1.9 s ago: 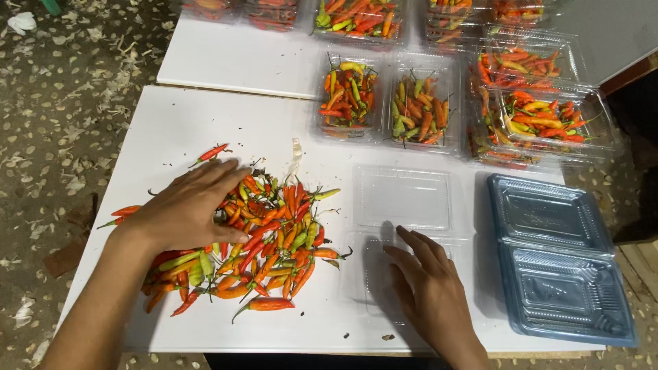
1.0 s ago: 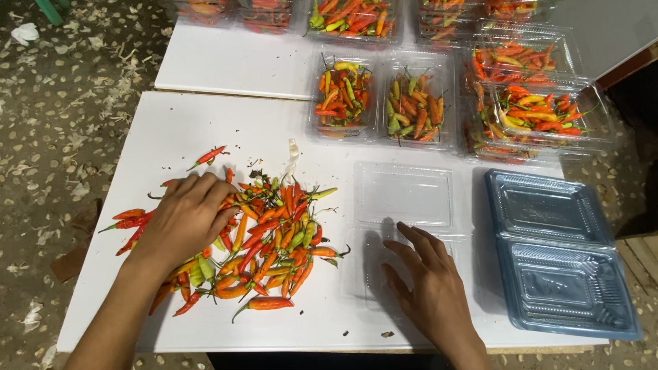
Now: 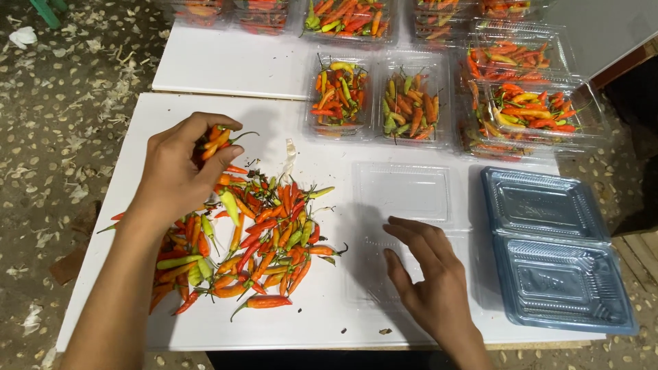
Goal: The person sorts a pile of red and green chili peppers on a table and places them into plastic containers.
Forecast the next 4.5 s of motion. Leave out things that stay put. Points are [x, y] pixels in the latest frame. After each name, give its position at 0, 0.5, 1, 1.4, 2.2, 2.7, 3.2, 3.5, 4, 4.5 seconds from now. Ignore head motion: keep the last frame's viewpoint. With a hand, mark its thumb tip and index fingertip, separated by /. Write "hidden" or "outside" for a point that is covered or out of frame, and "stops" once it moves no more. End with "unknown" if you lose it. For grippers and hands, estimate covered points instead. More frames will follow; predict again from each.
first handful of mixed chili peppers: [214, 147] [311, 169] [305, 174] [310, 181] [326, 190] [344, 204] [332, 197] [333, 196] [336, 198] [352, 212]
small pale green chili pepper: [230, 206] [341, 217] [380, 234] [390, 244] [389, 252] stops
short orange chili pepper: hidden hidden hidden hidden [338, 216] [355, 234] [373, 234] [386, 239] [391, 259] [383, 254]
small red chili pepper: hidden hidden hidden hidden [345, 207] [364, 225] [384, 230] [399, 232] [400, 257] [399, 275]
left hand: [235, 149]/[234, 128] [330, 158]/[325, 144] [320, 162]/[319, 154] [326, 168]/[327, 162] [345, 182]/[347, 176] [364, 200]/[365, 187] [355, 192]/[357, 185] [356, 192]/[358, 185] [358, 194]/[361, 186] [376, 212]/[378, 214]
right hand: [388, 253]/[385, 229] [343, 230]/[348, 215] [379, 237]/[376, 225] [407, 243]/[396, 230] [406, 254]/[402, 245] [358, 245]/[365, 218] [387, 240]/[387, 231] [406, 243]/[404, 230] [404, 266]/[398, 255] [405, 246]/[413, 221]

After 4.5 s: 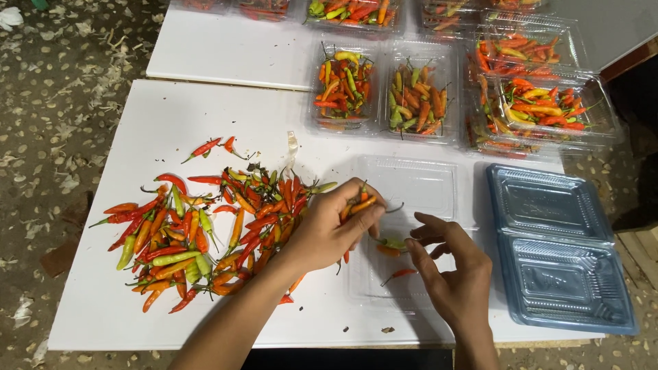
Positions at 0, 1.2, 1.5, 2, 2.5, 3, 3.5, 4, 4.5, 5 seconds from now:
first handful of mixed chili peppers: [356, 209] [347, 219] [349, 220] [360, 219] [364, 245] [363, 248] [364, 252] [370, 242] [353, 225] [356, 225]
slender red chili pepper: [347, 254] [399, 252] [406, 255] [393, 263] stops
orange chili pepper with long stem: [363, 206] hidden hidden [369, 215] [389, 236] [388, 243] [388, 248] [421, 231] [411, 257] [397, 273]
left hand: [381, 208]/[383, 210] [374, 198]/[364, 220] [376, 200]/[364, 221] [390, 220]/[355, 231] [399, 242]/[397, 269] [404, 254]/[363, 264] [405, 261]/[387, 277] [397, 246]/[368, 250] [369, 208]/[387, 219] [387, 218]/[387, 225]
right hand: [409, 244]/[417, 218] [420, 245]/[420, 242] [422, 247]/[424, 240] [407, 259]/[409, 251] [392, 246]/[392, 230] [409, 243]/[409, 243] [400, 247]/[390, 247] [436, 235]/[435, 227] [408, 258]/[403, 256] [397, 266]/[391, 267]

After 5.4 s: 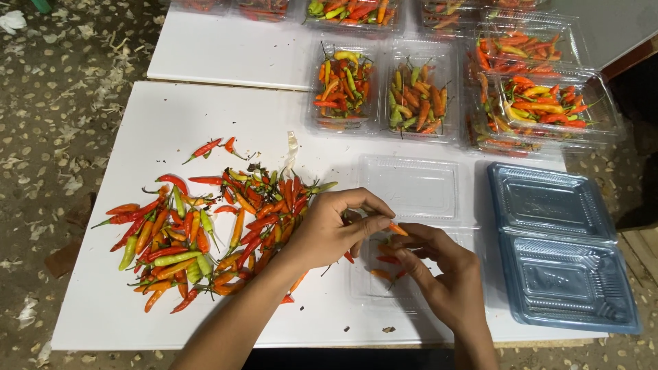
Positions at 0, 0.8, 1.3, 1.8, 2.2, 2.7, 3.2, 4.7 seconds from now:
first handful of mixed chili peppers: [356, 224] [354, 225] [358, 235] [343, 227] [354, 229] [343, 224] [349, 226] [341, 227]
tapered orange chili pepper: [398, 229] [409, 231] [418, 243] [385, 251] hidden hidden hidden hidden
red-orange chili pepper: hidden hidden hidden hidden [349, 258] [396, 243] [409, 236] hidden
left hand: [389, 218]/[390, 219] [394, 227]/[397, 223] [397, 235]/[400, 237] [368, 193]/[381, 208] [369, 192]/[385, 215] [374, 197]/[382, 215] [395, 230]/[396, 230] [353, 184]/[372, 209]
right hand: [399, 255]/[400, 229] [421, 245]/[428, 235] [409, 247]/[410, 239] [390, 265]/[379, 254] [349, 265]/[345, 255] [397, 252]/[400, 244] [417, 245]/[421, 238] [337, 271]/[341, 256]

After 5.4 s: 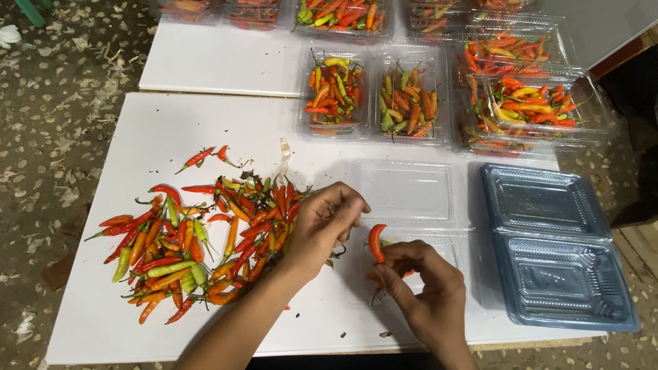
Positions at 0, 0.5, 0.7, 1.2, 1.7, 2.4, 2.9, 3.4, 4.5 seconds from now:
first handful of mixed chili peppers: [333, 227] [348, 235] [351, 237] [356, 243] [348, 225] [330, 195] [317, 189] [336, 191] [378, 253]
curved red chili pepper: [375, 243] [390, 239] [391, 241] [396, 262] hidden hidden hidden hidden hidden
yellow chili pepper: hidden hidden hidden hidden [356, 236] [380, 240] [406, 236] [418, 240] [453, 234]
left hand: [358, 204]/[363, 215] [387, 234]/[388, 233] [389, 241]/[384, 241] [400, 252]/[394, 248] [347, 215]/[363, 195] [335, 204]/[339, 182] [313, 194]/[343, 175] [344, 191]/[358, 170] [403, 255]/[393, 260]
right hand: [377, 271]/[385, 255] [395, 261]/[404, 245] [418, 256]/[416, 233] [412, 255]/[410, 246] [387, 257]/[387, 247] [386, 256]/[384, 251] [410, 253]/[410, 251] [423, 252]/[428, 246] [454, 247]/[461, 242]

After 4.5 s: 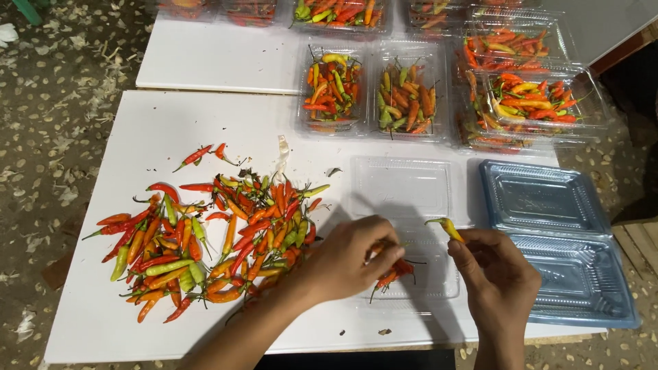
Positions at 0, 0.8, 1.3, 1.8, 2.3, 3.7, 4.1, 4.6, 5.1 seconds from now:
yellow chili pepper: [451, 230] [404, 254] [393, 269] [396, 275] stops
second handful of mixed chili peppers: [278, 198] [280, 198] [276, 199] [290, 193] [301, 194] [274, 167] [261, 177] [277, 187] [283, 182]
long green chili pepper: hidden hidden hidden hidden hidden [379, 225] [386, 228] [401, 235] [413, 235]
left hand: [401, 251]/[391, 256] [299, 212]/[287, 178] [299, 205]/[289, 173] [291, 204]/[300, 185] [296, 202]/[304, 190] [266, 165]/[279, 143] [261, 154]/[272, 152] [290, 166]/[286, 153] [283, 170]/[287, 152]
right hand: [453, 243]/[459, 237] [422, 269]/[419, 255] [413, 271]/[409, 258] [412, 270]/[410, 255] [413, 268]/[410, 251] [398, 222]/[390, 210] [405, 227]/[400, 219] [420, 235]/[415, 227] [436, 234]/[432, 225]

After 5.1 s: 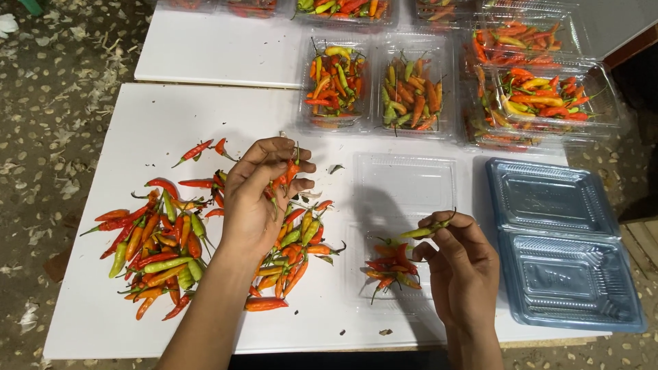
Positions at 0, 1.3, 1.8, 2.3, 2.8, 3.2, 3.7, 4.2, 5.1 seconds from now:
second handful of mixed chili peppers: [285, 178] [306, 190] [324, 201] [337, 212] [340, 212] [339, 213] [334, 212] [340, 201] [353, 215]
long green chili pepper: [417, 233] [387, 250] hidden hidden hidden hidden hidden hidden hidden
small red-orange chili pepper: hidden hidden [333, 196] [352, 205] [352, 203] [356, 203] [366, 206] [428, 235] [429, 289]
left hand: [286, 165]/[290, 148] [304, 181]/[318, 165] [324, 201]/[333, 177] [347, 216]/[364, 174] [344, 215]/[363, 168] [344, 219]/[363, 169] [333, 206]/[336, 166] [351, 205]/[342, 168] [370, 219]/[380, 184]
right hand: [441, 233]/[437, 224] [409, 253]/[406, 235] [352, 225]/[359, 204] [346, 217]/[354, 191] [357, 210]/[390, 181] [344, 211]/[383, 176] [358, 212]/[391, 180] [418, 243]/[449, 207] [429, 256]/[433, 237]

